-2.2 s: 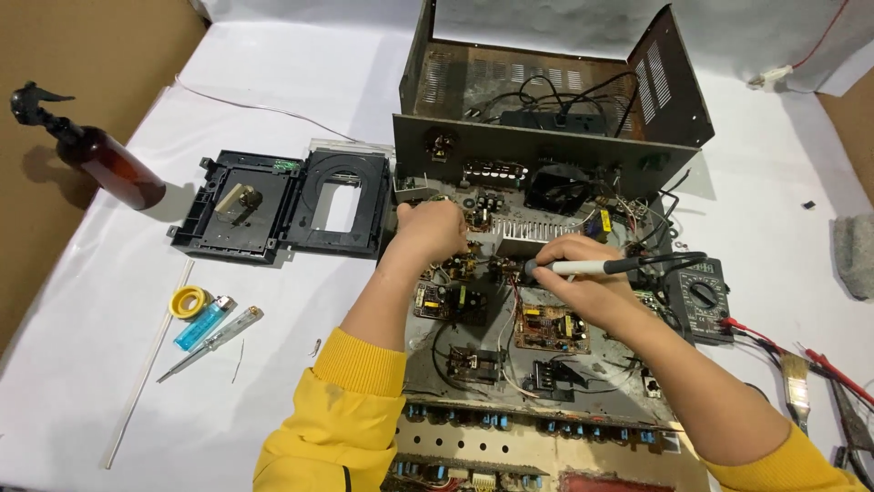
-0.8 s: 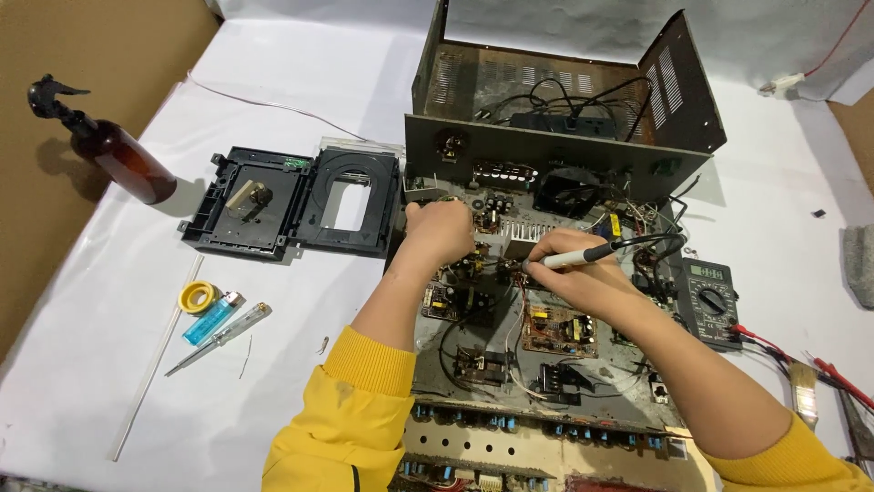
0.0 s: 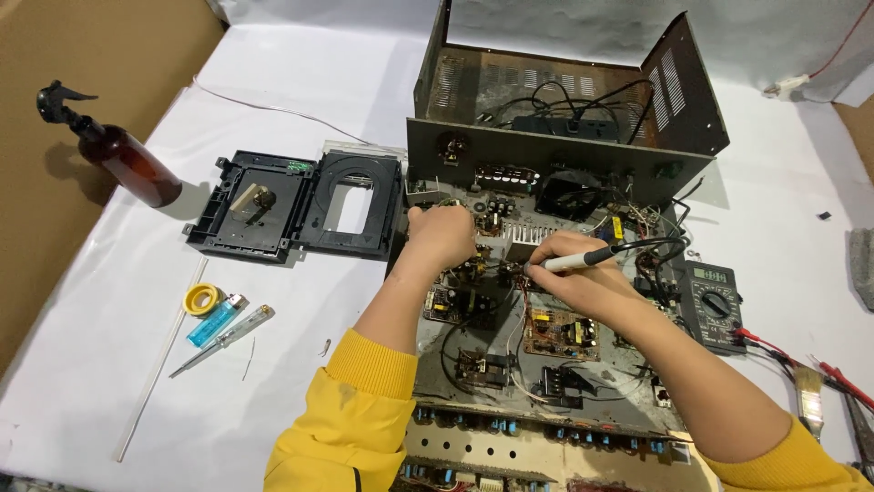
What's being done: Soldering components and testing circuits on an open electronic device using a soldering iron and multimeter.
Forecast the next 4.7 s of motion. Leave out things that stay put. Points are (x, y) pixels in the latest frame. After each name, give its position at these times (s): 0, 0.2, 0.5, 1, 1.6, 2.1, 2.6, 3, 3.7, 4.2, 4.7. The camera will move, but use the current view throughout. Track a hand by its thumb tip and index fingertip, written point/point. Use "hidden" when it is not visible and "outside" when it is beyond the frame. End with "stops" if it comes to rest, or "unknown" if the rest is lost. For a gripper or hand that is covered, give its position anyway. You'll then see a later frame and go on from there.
white and grey soldering iron: (565, 262) (566, 263) (566, 263) (566, 264) (567, 268) (637, 286) (645, 319) (625, 313) (578, 274) (558, 265) (597, 259)
thin solder wire: hidden hidden hidden hidden hidden hidden (503, 264) (482, 277) (491, 262) stops
left hand: (468, 243)/(459, 256) (468, 244)/(460, 256) (468, 242)/(460, 255) (469, 244)/(459, 255) (468, 240)/(459, 255) (475, 254)/(467, 254) (484, 285)/(482, 286) (472, 278)/(470, 278) (474, 275)/(467, 273) stops
right hand: (536, 267)/(529, 266) (536, 266)/(529, 266) (537, 266)/(529, 267) (536, 268)/(530, 269) (536, 270)/(530, 271) (587, 286)/(586, 279) (596, 309)/(594, 301) (580, 299)/(576, 294) (546, 272)/(536, 270) (536, 268)/(526, 268) (567, 263)/(561, 259)

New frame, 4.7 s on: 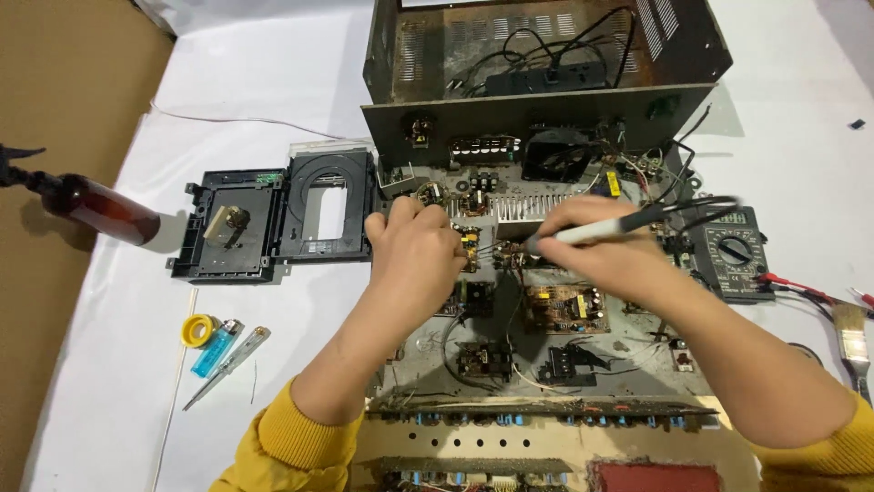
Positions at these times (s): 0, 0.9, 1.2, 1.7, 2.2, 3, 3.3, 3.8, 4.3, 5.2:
white and grey soldering iron: (584, 234) (629, 292) (628, 290) (621, 289) (669, 286) (647, 290) (645, 289) (690, 281) (678, 284) (666, 291)
thin solder wire: (479, 250) hidden hidden hidden (549, 274) (545, 273) (545, 273) (555, 286) (554, 287) hidden
left hand: (459, 266)/(454, 264) (513, 266)/(506, 278) (514, 273)/(509, 283) (516, 277)/(511, 287) (523, 281)/(517, 286) (518, 277)/(513, 287) (520, 275)/(514, 287) (536, 283)/(527, 291) stops
right hand: (553, 243)/(546, 240) (587, 286)/(582, 280) (583, 286)/(580, 279) (578, 285)/(574, 278) (621, 279)/(616, 274) (601, 282)/(598, 275) (600, 281)/(596, 275) (640, 275)/(641, 269) (633, 271)/(629, 269) (622, 276)/(618, 277)

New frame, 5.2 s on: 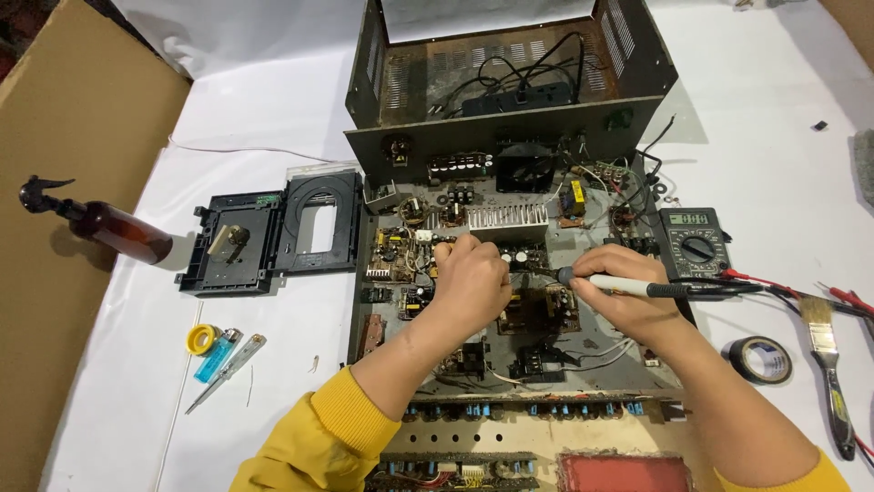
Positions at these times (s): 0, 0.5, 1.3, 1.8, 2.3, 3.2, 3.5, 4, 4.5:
white and grey soldering iron: (615, 283) (615, 283) (635, 274) (624, 278) (624, 278) (645, 272) (635, 274) (634, 276) (642, 275)
right hand: (575, 271)/(571, 273) (576, 272)/(574, 272) (597, 264)/(594, 262) (589, 264)/(584, 264) (588, 264)/(585, 266) (607, 260)/(603, 260) (602, 262)/(595, 264) (599, 264)/(595, 265) (604, 267)/(605, 264)

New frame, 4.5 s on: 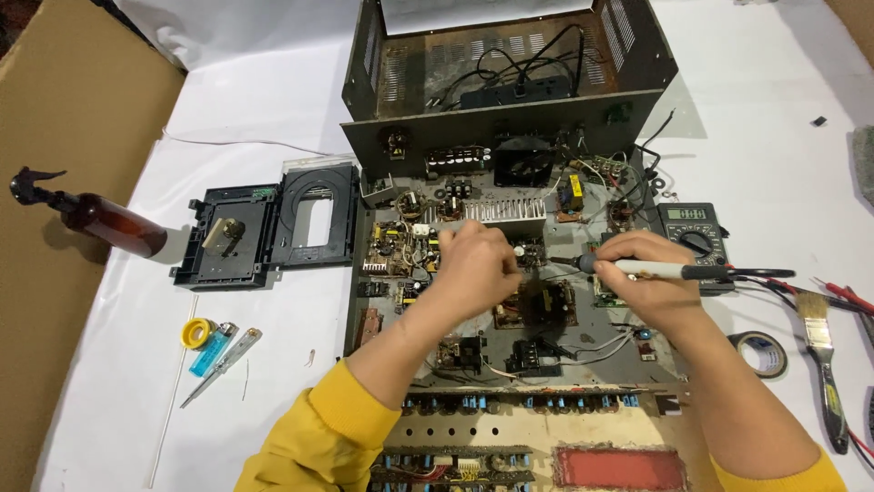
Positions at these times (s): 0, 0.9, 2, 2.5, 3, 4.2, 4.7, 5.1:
white and grey soldering iron: (639, 268) hidden hidden hidden hidden (680, 324) (668, 328) (661, 326)
thin solder wire: (537, 277) (395, 358) hidden hidden hidden (539, 325) stops
left hand: (504, 282)/(500, 287) (387, 377)/(360, 381) (594, 340)/(577, 350) unknown
right hand: (601, 259)/(602, 256) (710, 478)/(670, 460) unknown

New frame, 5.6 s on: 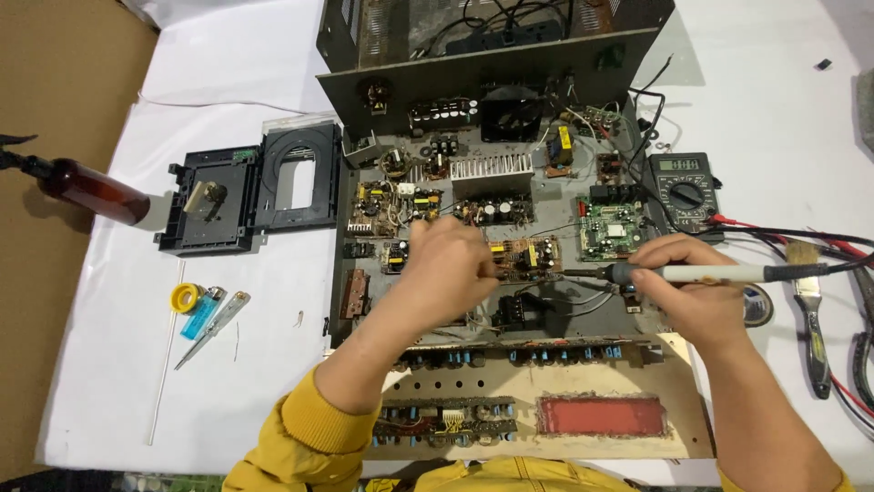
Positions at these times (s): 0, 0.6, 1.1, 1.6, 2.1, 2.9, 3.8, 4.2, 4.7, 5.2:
white and grey soldering iron: (694, 273) (655, 286) (636, 297) (635, 298) (635, 298) (642, 293) (615, 308) stops
right hand: (635, 268)/(640, 266) (607, 285)/(601, 276) (591, 298)/(587, 288) (590, 300)/(584, 289) (588, 300)/(585, 289) (591, 295)/(586, 280) (586, 310)/(564, 290) stops

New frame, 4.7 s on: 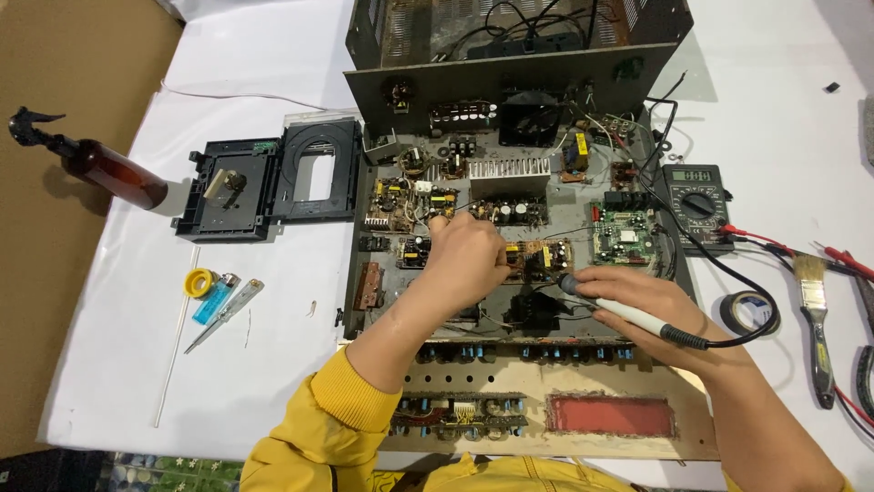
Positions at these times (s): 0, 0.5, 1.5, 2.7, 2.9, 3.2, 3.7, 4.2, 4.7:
white and grey soldering iron: (625, 312) (626, 311) (626, 310) (654, 282) (698, 240) (656, 232) (642, 222) (634, 224) (634, 219)
thin solder wire: (520, 272) (522, 272) (521, 272) (517, 261) (509, 246) (501, 240) (494, 239) (492, 241) (489, 233)
left hand: (508, 273)/(492, 278) (504, 271)/(490, 279) (505, 271)/(489, 279) (495, 254)/(487, 270) (488, 241)/(478, 254) (494, 241)/(480, 242) (489, 238)/(478, 238) (487, 238)/(477, 239) (482, 231)/(470, 233)
right hand: (599, 314)/(573, 291) (598, 314)/(573, 291) (599, 314)/(573, 290) (626, 282)/(612, 262) (639, 239)/(640, 232) (604, 235)/(606, 232) (596, 227)/(597, 226) (590, 231)/(590, 229) (595, 223)/(594, 229)

